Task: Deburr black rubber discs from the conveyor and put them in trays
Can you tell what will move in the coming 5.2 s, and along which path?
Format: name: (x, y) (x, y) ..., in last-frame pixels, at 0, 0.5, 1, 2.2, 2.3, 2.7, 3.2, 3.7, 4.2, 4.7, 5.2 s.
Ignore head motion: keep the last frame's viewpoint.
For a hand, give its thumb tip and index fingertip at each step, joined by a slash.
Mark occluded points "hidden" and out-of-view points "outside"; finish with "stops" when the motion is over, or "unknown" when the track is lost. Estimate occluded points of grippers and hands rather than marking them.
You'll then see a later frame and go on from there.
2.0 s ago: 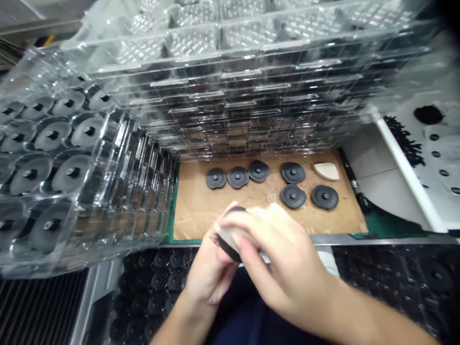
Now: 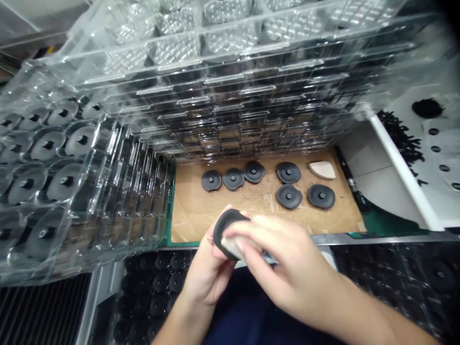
black rubber disc: (231, 234) (225, 244) (218, 253) (244, 231) (246, 229) (250, 228) (237, 231) (224, 254) (215, 250) (189, 255) (226, 251)
white triangular deburring pad: (232, 246) (231, 226) (210, 214) (216, 249) (249, 208) (275, 215) (228, 247) (224, 212) (232, 214) (235, 231) (235, 223)
left hand: (239, 243)/(234, 210) (224, 262)/(222, 215) (217, 262)/(221, 228) (241, 256)/(246, 218) (241, 243)/(241, 212) (248, 234)/(245, 205) (247, 252)/(242, 221) (220, 265)/(228, 225) (201, 263)/(217, 223) (155, 269)/(183, 231) (228, 281)/(174, 237)
right hand: (234, 245)/(217, 241) (239, 243)/(223, 237) (219, 223)/(199, 226) (259, 237)/(228, 238) (265, 214)/(245, 213) (279, 217)/(267, 208) (255, 255)/(230, 243) (239, 215)/(219, 216) (233, 227)/(213, 223) (237, 220)/(228, 217) (245, 242)/(232, 225)

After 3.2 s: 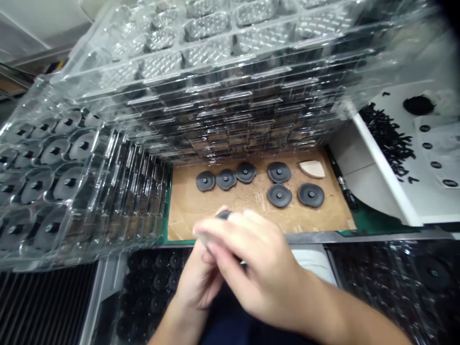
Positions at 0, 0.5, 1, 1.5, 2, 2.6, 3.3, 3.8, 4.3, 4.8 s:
black rubber disc: (221, 226) (207, 246) (198, 243) (175, 247) (213, 245) (224, 245) outside (327, 2) stops
white triangular deburring pad: (207, 239) (208, 208) (216, 210) (227, 228) (228, 220) stops
left hand: (225, 244)/(226, 216) (197, 254)/(212, 219) (182, 252)/(202, 218) (143, 257)/(171, 225) (213, 272)/(161, 230) (207, 249)/(214, 256) outside (208, 206)/(218, 188) (213, 219)/(220, 211) (208, 216)/(216, 212)
right hand: (225, 244)/(205, 234) (218, 210)/(200, 211) (213, 221)/(196, 217) (228, 217)/(221, 214) (233, 237)/(219, 221) (244, 239)/(245, 252) (252, 226)/(251, 235) (374, 210)/(392, 182) (361, 146)/(363, 136) (432, 121)/(437, 112)

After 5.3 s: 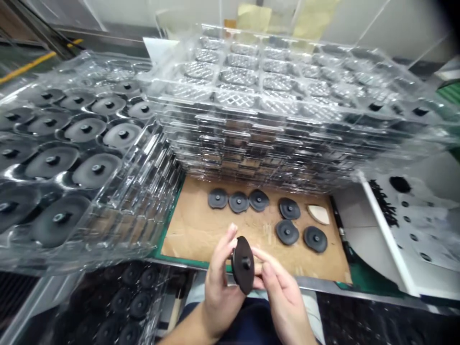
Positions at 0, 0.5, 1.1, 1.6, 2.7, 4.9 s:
white triangular deburring pad: (233, 249) (232, 252) (244, 263) (230, 242) (252, 229) (270, 222)
black rubber disc: (244, 265) (200, 243) (204, 243) (233, 270) (251, 268) (261, 269)
left hand: (255, 279)/(233, 247) (193, 255)/(200, 227) (191, 245)/(201, 224) (244, 275)/(241, 242) (246, 274)/(243, 236) (259, 276)/(264, 245)
right hand: (260, 262)/(243, 248) (234, 251)/(231, 244) (242, 261)/(238, 254) (242, 269)/(225, 256) (266, 239)/(244, 236) (282, 233)/(264, 226)

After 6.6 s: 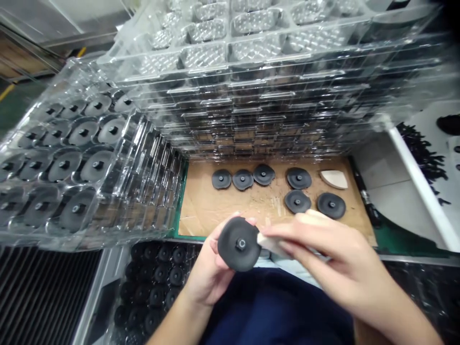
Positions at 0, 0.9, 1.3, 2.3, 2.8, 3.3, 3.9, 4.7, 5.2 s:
white triangular deburring pad: (272, 245) (260, 213) (260, 213) (260, 213) (260, 213) (260, 213) (260, 213) (252, 231) (302, 237)
black rubber disc: (239, 244) (303, 243) (330, 243) hidden hidden hidden hidden hidden hidden
black rubber disc: hidden hidden outside outside outside (435, 135) (262, 249) (256, 222) (272, 236)
left hand: (234, 258)/(239, 214) (276, 216)/(306, 220) (314, 214)/(324, 228) (310, 237)/(304, 255) (232, 202)/(233, 195) (229, 214)/(238, 207) (253, 259)/(252, 229) (261, 228)/(256, 206) (277, 244)/(270, 209)
right hand: (279, 237)/(259, 235) (302, 275)/(315, 215) (325, 262)/(334, 221) (419, 221)/(421, 198) unknown

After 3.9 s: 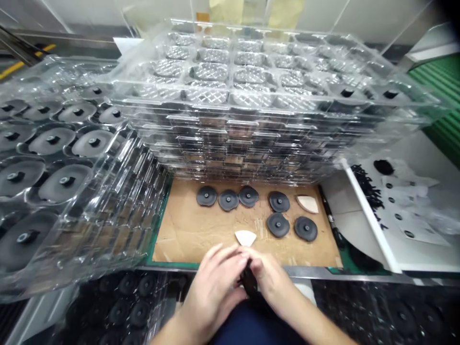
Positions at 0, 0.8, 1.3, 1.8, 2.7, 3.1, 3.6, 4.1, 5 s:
white triangular deburring pad: (245, 238) (244, 263) (289, 268) (234, 269) (224, 234) (224, 264) (262, 252) (259, 256) (269, 272)
black rubber disc: (249, 279) (244, 249) (261, 266) (248, 292) (221, 247) (228, 246) (241, 244) (237, 235) (231, 257)
left hand: (239, 291)/(241, 259) (250, 258)/(243, 232) (268, 278)/(258, 237) (257, 286)/(256, 246) (215, 248)/(218, 226) (235, 249)/(231, 226) (245, 253)/(233, 221) (230, 236)/(227, 213) (233, 272)/(230, 233)
right hand: (253, 254)/(230, 256) (258, 264)/(237, 254) (294, 269)/(277, 259) (263, 270)/(235, 267) (234, 236)/(224, 222) (236, 257)/(219, 248) (268, 262)/(254, 256) (261, 252)/(254, 249) (268, 270)/(257, 266)

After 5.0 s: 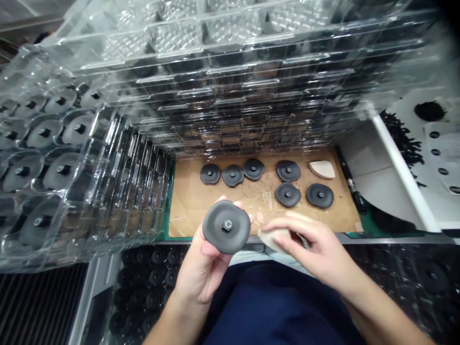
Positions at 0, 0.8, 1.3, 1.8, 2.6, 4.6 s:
white triangular deburring pad: (272, 239) (210, 238) (263, 202) (276, 232) (249, 248) (215, 247)
black rubber disc: (227, 226) (241, 236) (251, 243) (252, 216) (251, 235) hidden
left hand: (225, 239)/(225, 203) (234, 239)/(235, 215) (246, 260)/(255, 212) (240, 216)/(250, 199) (260, 235)/(263, 213) unknown
right hand: (270, 237)/(259, 234) (229, 244)/(207, 234) (273, 204)/(257, 199) (273, 240)/(270, 223) (263, 244)/(240, 239) (253, 232)/(225, 235)

